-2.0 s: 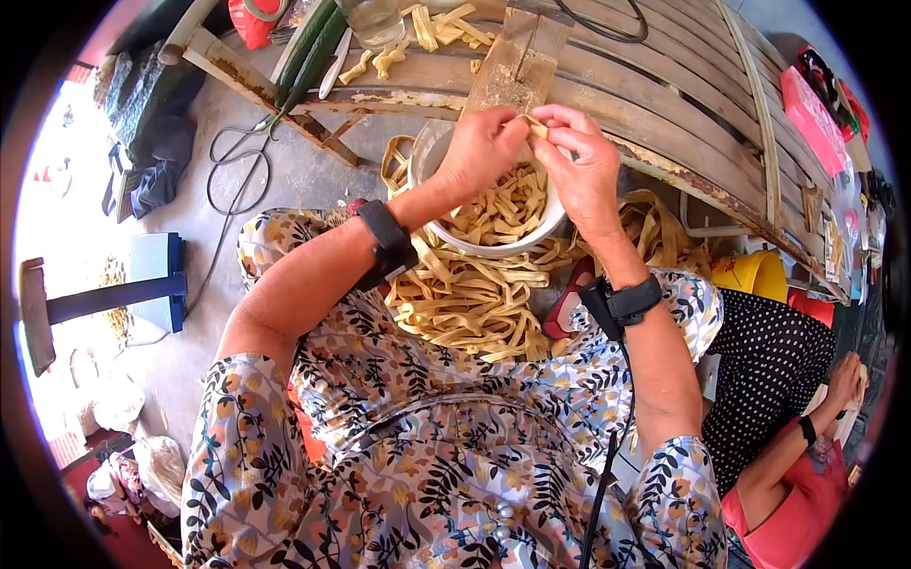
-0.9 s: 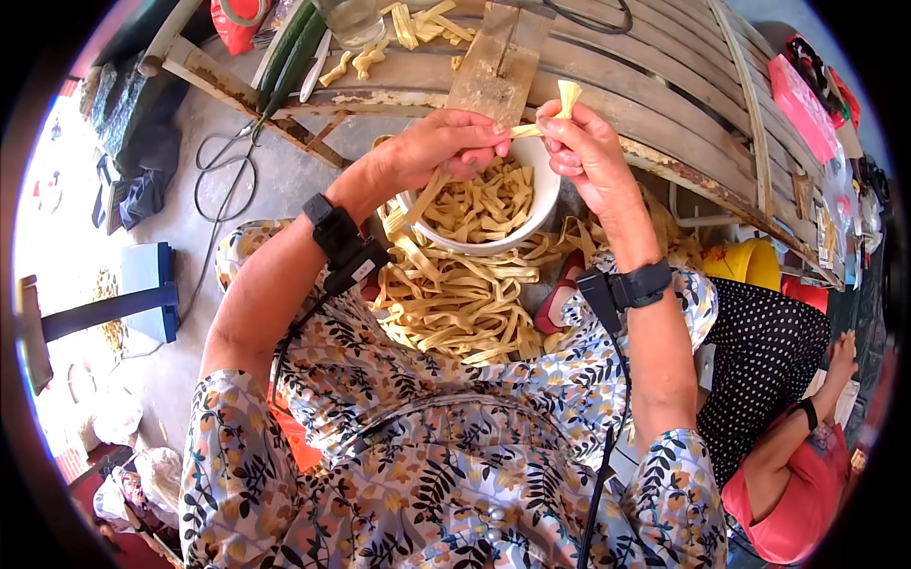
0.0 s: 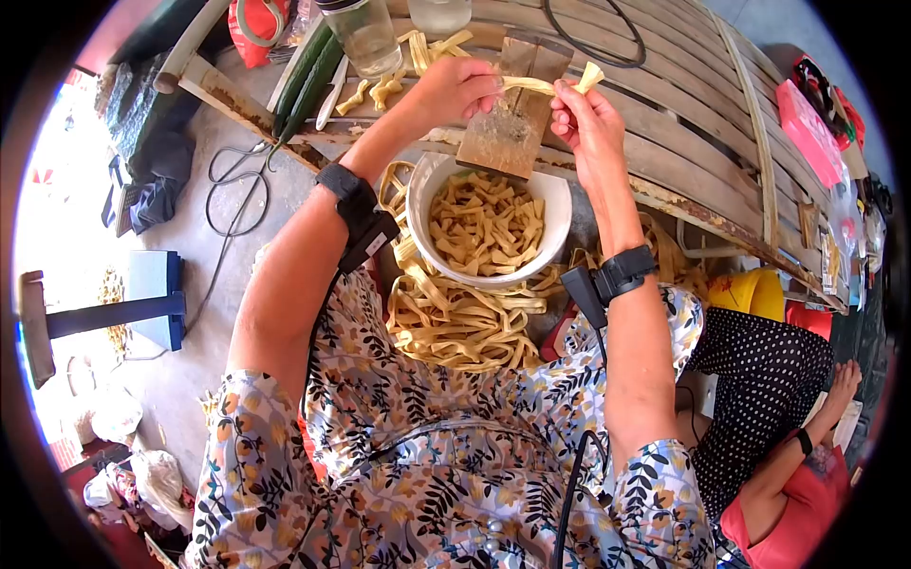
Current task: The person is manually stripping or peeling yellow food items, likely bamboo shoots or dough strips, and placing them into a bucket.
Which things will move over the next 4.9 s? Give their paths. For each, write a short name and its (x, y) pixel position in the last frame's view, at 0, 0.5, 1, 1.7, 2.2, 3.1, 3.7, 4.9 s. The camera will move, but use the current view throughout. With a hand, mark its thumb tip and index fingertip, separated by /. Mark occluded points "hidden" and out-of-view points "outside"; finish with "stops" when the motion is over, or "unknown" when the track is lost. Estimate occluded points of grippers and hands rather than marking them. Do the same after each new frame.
short yellow tofu skin strip: (518, 83) (470, 65) (463, 133) (474, 150) (488, 149) (504, 173) (483, 137) (485, 149)
left hand: (500, 85)/(498, 97) (466, 56)/(493, 57) (468, 93)/(475, 94) (471, 186)/(470, 186) (477, 143)/(483, 123) (486, 171)/(494, 150) (454, 104)/(417, 137) (472, 125)/(484, 138)
right hand: (563, 87)/(559, 87) (539, 89)/(540, 71) (496, 150)/(488, 135) (481, 147)/(483, 144) (500, 141)/(497, 137) (514, 137)/(493, 153) (513, 144)/(506, 156) (501, 171)/(497, 182)

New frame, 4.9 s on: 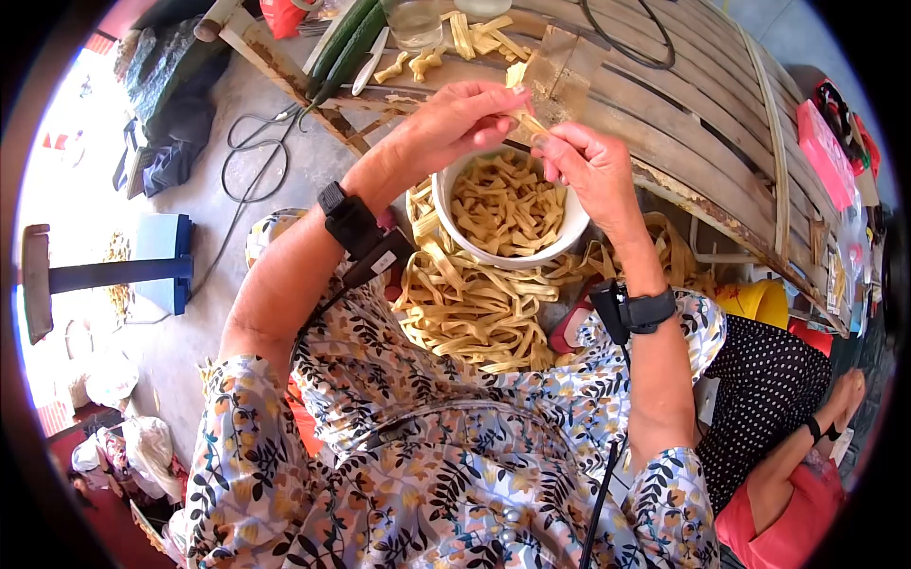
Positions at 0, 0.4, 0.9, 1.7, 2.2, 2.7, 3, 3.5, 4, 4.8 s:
short yellow tofu skin strip: (530, 121) (538, 116) (535, 91) (570, 68) (572, 66) (574, 60) (576, 49) stops
left hand: (519, 97)/(528, 111) (523, 98)/(526, 99) (512, 73)/(516, 73) (545, 51)/(548, 56) (562, 53)/(554, 48) (557, 45)/(551, 43) (558, 36)/(557, 34) (554, 33)/(552, 30) stops
right hand: (544, 143)/(538, 154) (546, 142)/(558, 143) (573, 125)/(587, 86) (597, 75)/(593, 68) (592, 70)/(598, 66) (597, 67)/(601, 66) (600, 55)/(601, 54) (595, 50)/(596, 50) (594, 55)/(594, 56) (601, 52)/(596, 51)

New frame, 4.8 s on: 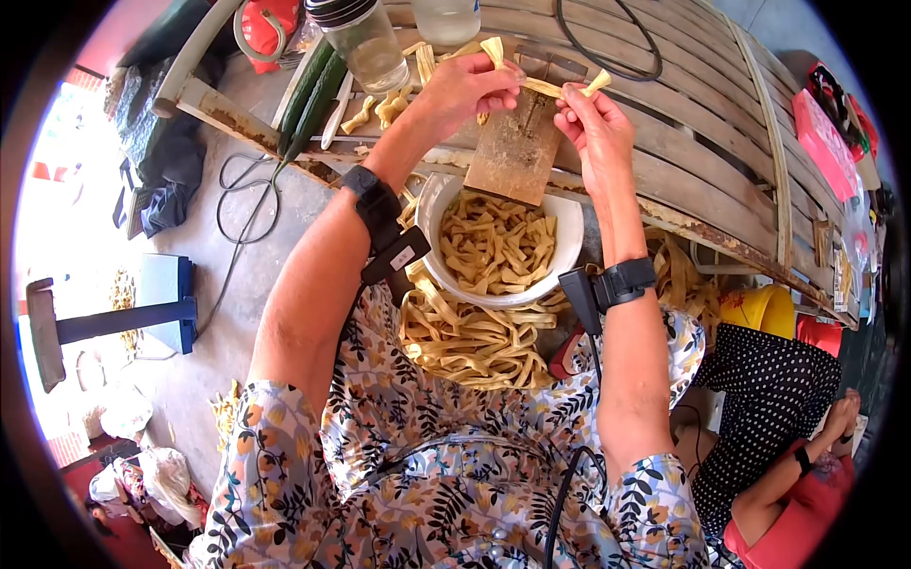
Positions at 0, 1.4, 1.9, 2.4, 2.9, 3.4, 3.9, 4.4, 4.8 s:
short yellow tofu skin strip: (541, 87) (499, 211) hidden hidden hidden hidden hidden hidden hidden
long yellow tofu skin strip: hidden hidden hidden hidden (471, 332) (443, 278) (471, 262) (519, 241) (508, 238)
left hand: (516, 76)/(520, 76) (499, 175)/(509, 199) (464, 224)/(459, 230) (496, 233)/(497, 228) (477, 240)/(473, 243) (481, 213)/(495, 234) (505, 236)/(514, 225) (495, 234)/(496, 223) (516, 220)/(531, 240)
right hand: (571, 90)/(566, 87) (555, 206)/(540, 215) (571, 286)/(575, 289) (531, 320)/(529, 306) (503, 362)/(506, 354) (557, 227)/(535, 204) (520, 234)/(512, 218) (523, 238)/(525, 233) (511, 232)/(502, 222)

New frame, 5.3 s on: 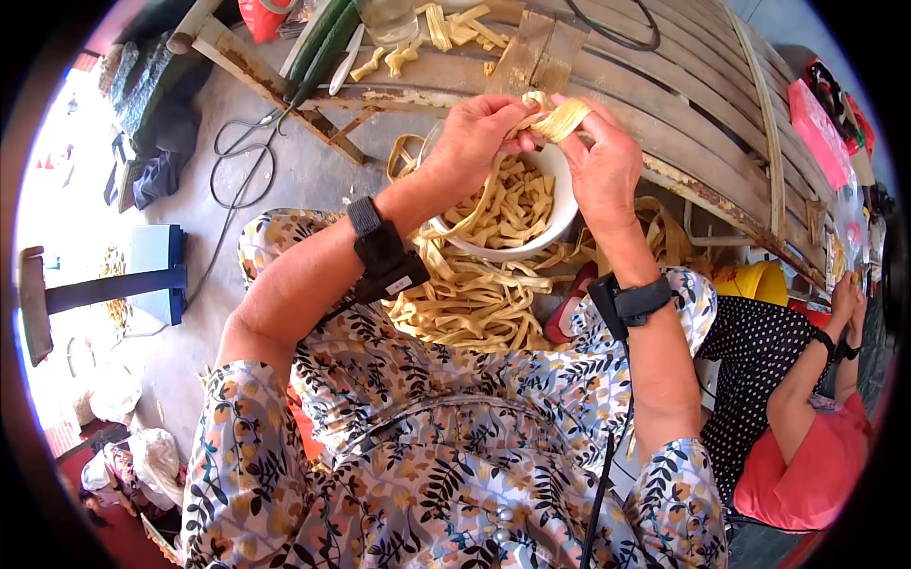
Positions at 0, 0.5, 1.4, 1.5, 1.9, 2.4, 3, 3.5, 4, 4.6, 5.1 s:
long yellow tofu skin strip: (530, 125) (538, 136) (544, 137) (544, 136) (539, 121) (532, 53) (524, 40) (523, 31) (438, 136) (536, 167) (533, 180)
left hand: (531, 109)/(545, 119) (534, 126)/(528, 146) (533, 135)/(528, 164) (534, 137)/(529, 164) (525, 122)/(525, 149) (510, 55)/(513, 70) (504, 37)/(503, 51) (503, 32)/(504, 40) (498, 90)/(516, 97) (506, 159)/(507, 151) (532, 163)/(560, 190)
right hand: (549, 126)/(559, 109) (544, 141)/(544, 131) (561, 136)/(555, 124) (557, 141)/(549, 129) (566, 120)/(555, 115) (589, 62)/(580, 58) (585, 53)/(581, 54) (579, 43)/(575, 44) (562, 133)/(564, 137) (560, 171)/(554, 175) (537, 163)/(529, 148)

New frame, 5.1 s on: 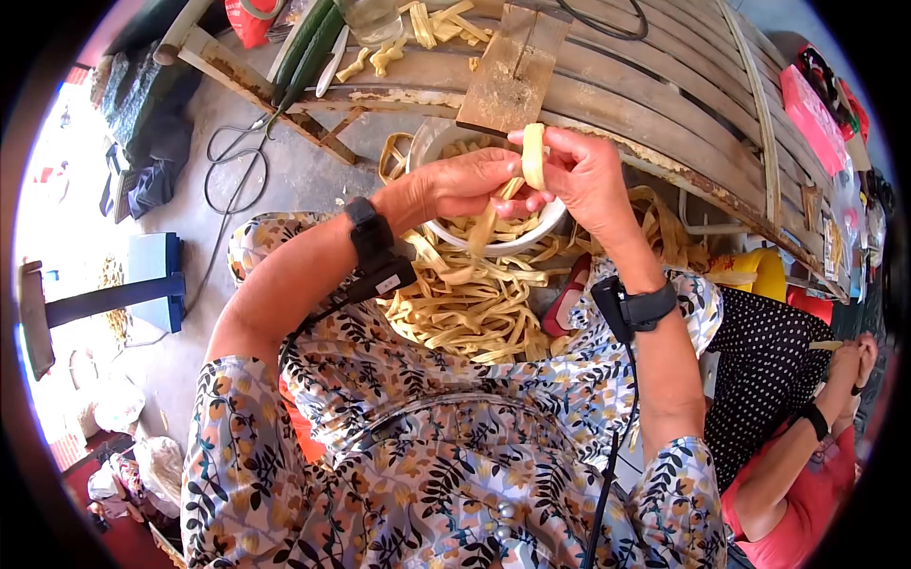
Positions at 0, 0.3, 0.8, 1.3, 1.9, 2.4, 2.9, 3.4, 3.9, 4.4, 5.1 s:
long yellow tofu skin strip: (521, 174) (528, 149) (531, 134) (541, 136) (534, 146) (538, 137) (547, 127) (537, 139) (511, 92) (505, 34) (413, 161)
left hand: (519, 156)/(549, 182) (531, 132)/(543, 146) (535, 125)/(528, 145) (525, 135)/(529, 159) (518, 142)/(514, 169) (543, 145)/(540, 159) (553, 134)/(558, 151) (533, 148)/(535, 170) (492, 98)/(494, 110) (494, 37)/(491, 47) (463, 83)/(463, 94)
right hand: (524, 156)/(516, 141) (547, 132)/(558, 112) (539, 142)/(542, 138) (595, 113)/(583, 104) (560, 122)/(555, 134) (551, 121)/(544, 122) (563, 106)/(549, 110) (539, 128)/(533, 119) (573, 79)/(569, 82) (565, 41)/(562, 42) (566, 102)/(563, 103)

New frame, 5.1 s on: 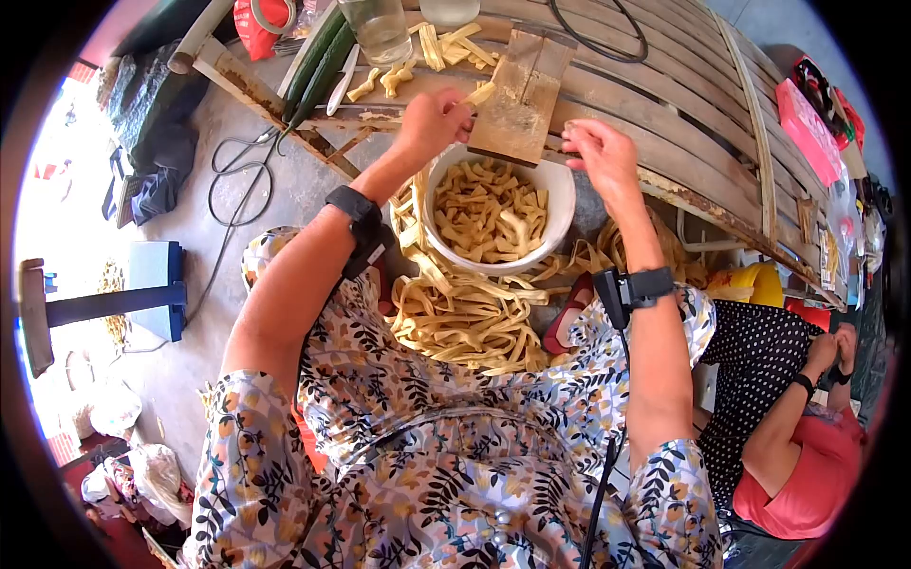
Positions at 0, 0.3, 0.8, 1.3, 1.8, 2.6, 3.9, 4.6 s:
long yellow tofu skin strip: (421, 182) (497, 109) (557, 192) (549, 216) (571, 190) (559, 172) (559, 171) (533, 114)
left hand: (470, 107)/(470, 117) (488, 121)/(487, 131) (544, 201)/(548, 186) (524, 193)/(527, 202) (562, 160)/(577, 178) (551, 151)/(554, 166) (543, 170)/(545, 192) (515, 113)/(517, 135)
right hand: (569, 126)/(565, 127) (567, 136)/(564, 130) (557, 177)/(552, 184) (568, 268)/(546, 259) (552, 213)/(545, 170) (554, 177)/(558, 171) (575, 174)/(568, 165) (597, 103)/(578, 107)

